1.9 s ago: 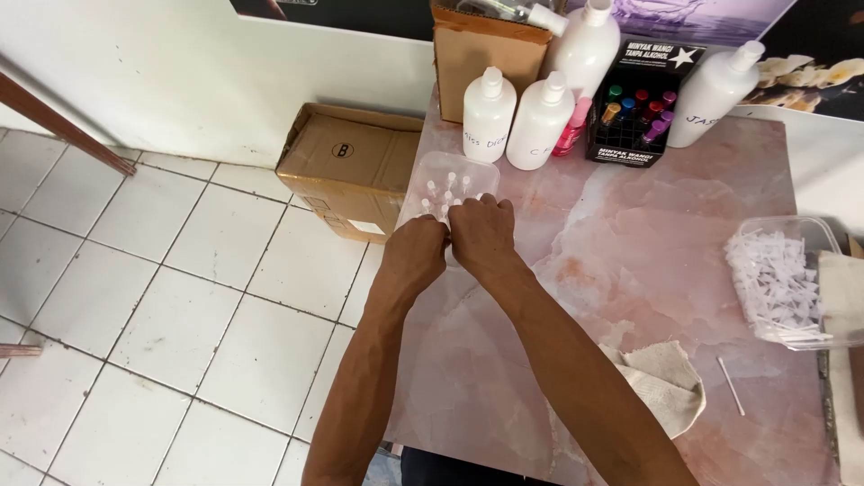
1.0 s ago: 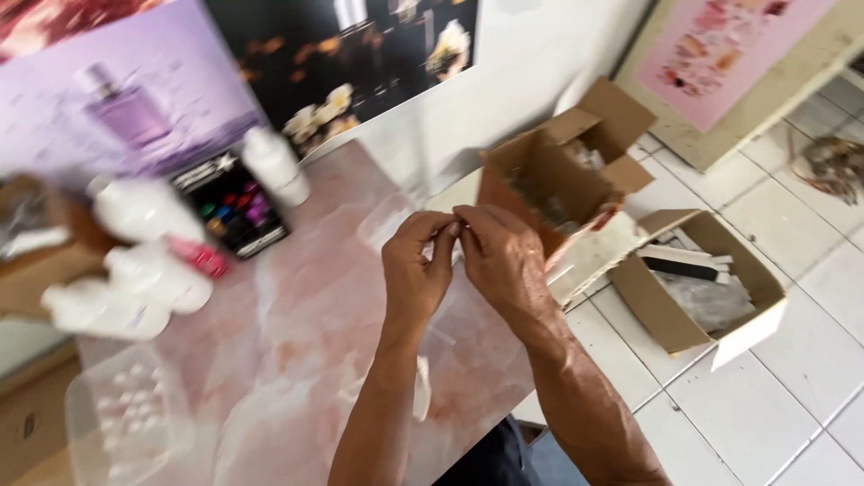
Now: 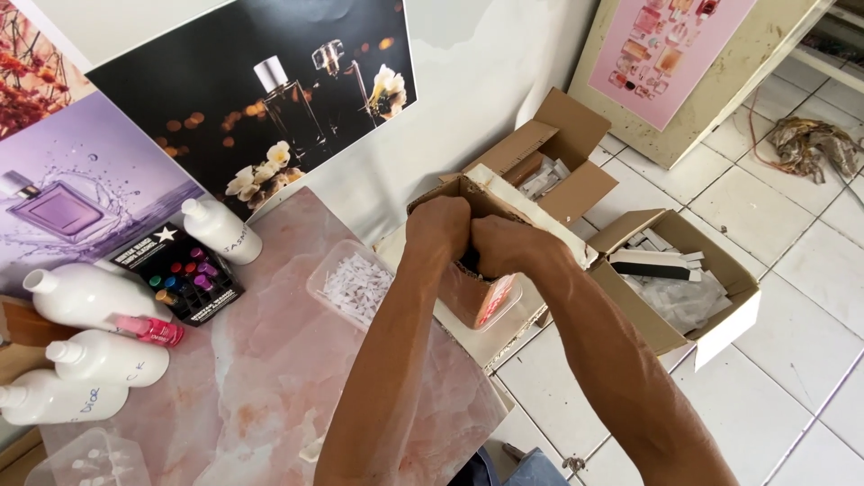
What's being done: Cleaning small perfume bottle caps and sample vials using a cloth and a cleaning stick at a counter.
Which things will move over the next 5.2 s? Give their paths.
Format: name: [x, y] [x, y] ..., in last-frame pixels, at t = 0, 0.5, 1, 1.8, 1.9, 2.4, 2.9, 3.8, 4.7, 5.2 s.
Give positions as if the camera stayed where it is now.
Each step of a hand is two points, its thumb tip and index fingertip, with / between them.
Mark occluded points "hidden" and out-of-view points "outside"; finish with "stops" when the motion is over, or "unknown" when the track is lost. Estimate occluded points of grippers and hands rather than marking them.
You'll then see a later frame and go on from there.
small clear glass sample vial: hidden hidden [488, 209] [485, 196] [487, 196] [473, 199] [300, 299] [241, 430] [242, 440] [243, 439]
left hand: [453, 230]/[455, 243] [464, 221]/[468, 227] [485, 227]/[494, 191] [487, 207]/[494, 183] [486, 210]/[491, 186] [482, 210]/[475, 183] [324, 305]/[303, 286] [248, 431]/[235, 421] [247, 438]/[234, 432] [247, 437]/[234, 432]
right hand: [489, 264]/[487, 263] [489, 265]/[490, 265] [494, 210]/[484, 203] [490, 190]/[480, 187] [487, 191]/[478, 187] [472, 192]/[466, 184] [300, 302]/[290, 291] [254, 428]/[233, 422] [248, 430]/[229, 432] [248, 429]/[231, 434]

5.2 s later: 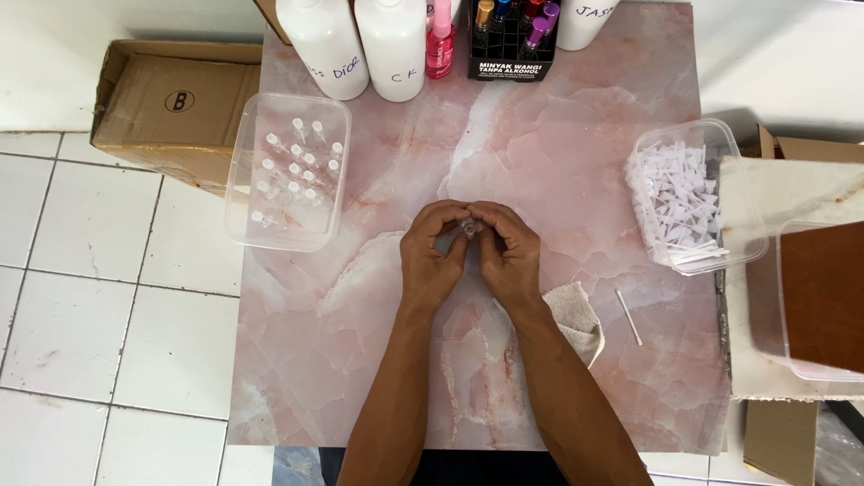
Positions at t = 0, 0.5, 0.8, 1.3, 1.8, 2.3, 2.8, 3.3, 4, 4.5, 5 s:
off-white cleaning cloth: [576, 321] [576, 321] [576, 321] [576, 321] [576, 321] [576, 321] [524, 305] [490, 249] [491, 257] [492, 259] [501, 265]
right hand: [478, 221]/[466, 212] [480, 218]/[468, 209] [480, 219]/[467, 212] [478, 218]/[467, 210] [477, 221]/[466, 213] [523, 230]/[521, 224] [524, 278]/[522, 270] [480, 212]/[494, 199] [492, 217]/[487, 210] stops

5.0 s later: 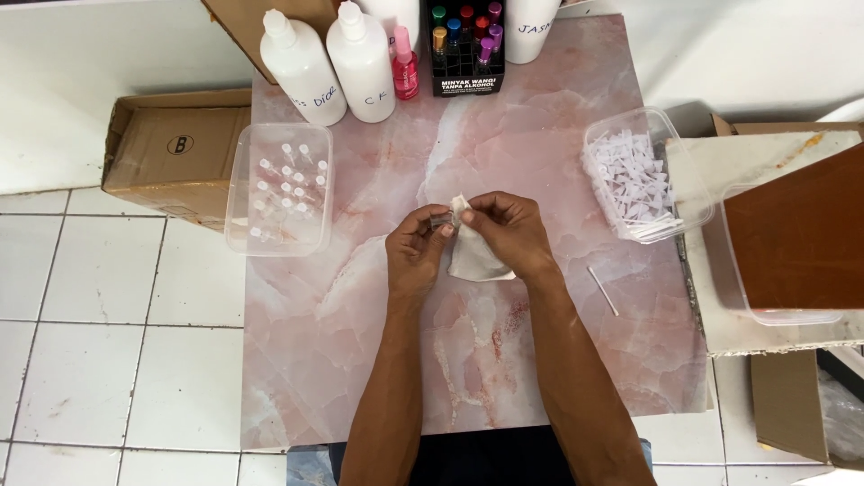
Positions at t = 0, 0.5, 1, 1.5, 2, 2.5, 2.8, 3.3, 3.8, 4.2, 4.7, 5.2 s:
off-white cleaning cloth: [474, 250] [472, 248] [466, 262] [466, 262] [456, 243] [477, 244] [483, 241] [529, 217] [472, 239] [448, 237] [456, 243] [463, 226]
left hand: [451, 225]/[446, 207] [446, 220]/[446, 208] [454, 230]/[451, 215] [452, 224]/[451, 215] [450, 230]/[435, 207] [459, 238]/[454, 215] [453, 227]/[445, 206] [448, 226]/[427, 197] [474, 232]/[461, 205] [445, 216]/[439, 204] [436, 214]/[449, 239] [444, 214]/[453, 231]
right hand: [461, 213]/[462, 204] [469, 208]/[465, 201] [462, 232]/[466, 218] [457, 225]/[455, 214] [446, 245]/[451, 207] [473, 225]/[469, 214] [487, 208]/[485, 200] [537, 192]/[540, 195] [461, 215]/[459, 210] [451, 228]/[447, 205] [452, 228]/[444, 213] [464, 216]/[471, 202]

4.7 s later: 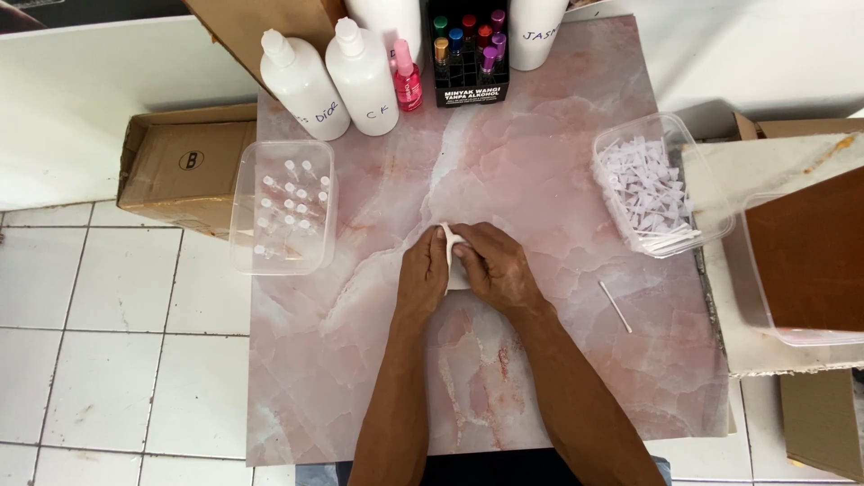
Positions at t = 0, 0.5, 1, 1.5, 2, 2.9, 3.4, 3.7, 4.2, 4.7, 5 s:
small clear glass sample vial: hidden hidden hidden [453, 231] [420, 222] hidden hidden hidden hidden hidden hidden
off-white cleaning cloth: [455, 261] [463, 242] [464, 255] [463, 247] [457, 251] [461, 259] [476, 260] [469, 250] [458, 247] [451, 234] [467, 243]
left hand: [437, 228]/[451, 253] [445, 228]/[455, 245] [440, 231]/[447, 240] [451, 233]/[449, 222] [413, 225]/[413, 202] [445, 235]/[452, 223] [467, 243]/[457, 235] [465, 245]/[449, 233] [458, 236]/[456, 212] [440, 225]/[441, 215] [464, 240]/[455, 230]
right hand: [452, 244]/[444, 228] [466, 231]/[472, 216] [480, 223]/[462, 215] [462, 233]/[462, 219] [462, 239]/[458, 231] [463, 234]/[459, 229] [471, 230]/[466, 228] [460, 232]/[460, 226] [460, 234]/[460, 228] [456, 237]/[453, 216] [479, 221]/[460, 216]

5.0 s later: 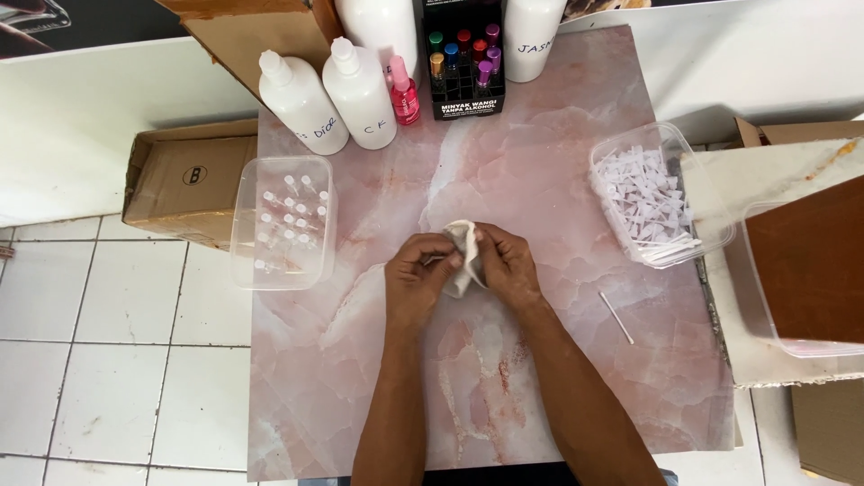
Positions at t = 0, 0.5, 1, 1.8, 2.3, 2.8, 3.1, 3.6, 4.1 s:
small clear glass sample vial: hidden hidden [445, 254] hidden hidden [444, 258] [465, 278] [436, 270] [416, 248]
off-white cleaning cloth: [464, 257] [461, 259] [468, 250] [459, 260] [461, 246] [485, 242] [480, 257] [467, 265] [490, 222]
left hand: [461, 254]/[452, 244] [451, 251]/[443, 250] [434, 245]/[429, 247] [435, 242]/[437, 243] [444, 244]/[442, 243] [430, 257]/[416, 214] [456, 274]/[464, 254] [424, 261]/[428, 254] [404, 247]/[398, 242]
right hand: [476, 234]/[457, 229] [433, 265]/[440, 234] [473, 235]/[461, 221] [449, 253]/[445, 236] [438, 266]/[446, 235] [500, 224]/[498, 211] [496, 236]/[492, 221] [473, 261]/[472, 250] [508, 222]/[506, 212]

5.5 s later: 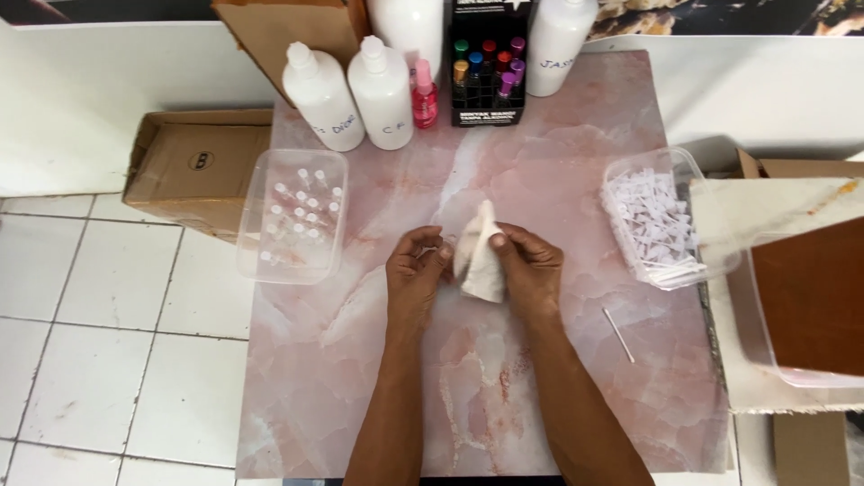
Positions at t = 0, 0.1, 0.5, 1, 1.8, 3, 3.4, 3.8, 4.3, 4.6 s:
small clear glass sample vial: [443, 244] [445, 245] [455, 250] [467, 256] [458, 254] hidden [455, 247] hidden hidden hidden
off-white cleaning cloth: [481, 254] [471, 262] [471, 272] [478, 278] [477, 273] [474, 271] [490, 252] [463, 268] [459, 273] [460, 275]
left hand: [450, 246]/[440, 232] [457, 250]/[452, 246] [449, 251]/[452, 238] [468, 263]/[466, 243] [458, 258]/[458, 241] [472, 267]/[463, 255] [463, 253]/[453, 233] [459, 251]/[460, 241] [439, 254]/[459, 251] [437, 247]/[460, 278]
right hand: [491, 234]/[492, 226] [472, 246]/[470, 231] [467, 253]/[464, 245] [479, 239]/[473, 243] [475, 249]/[471, 240] [469, 243]/[465, 238] [510, 223]/[500, 212] [460, 258]/[455, 240] [459, 260]/[454, 246] [456, 264]/[452, 249]

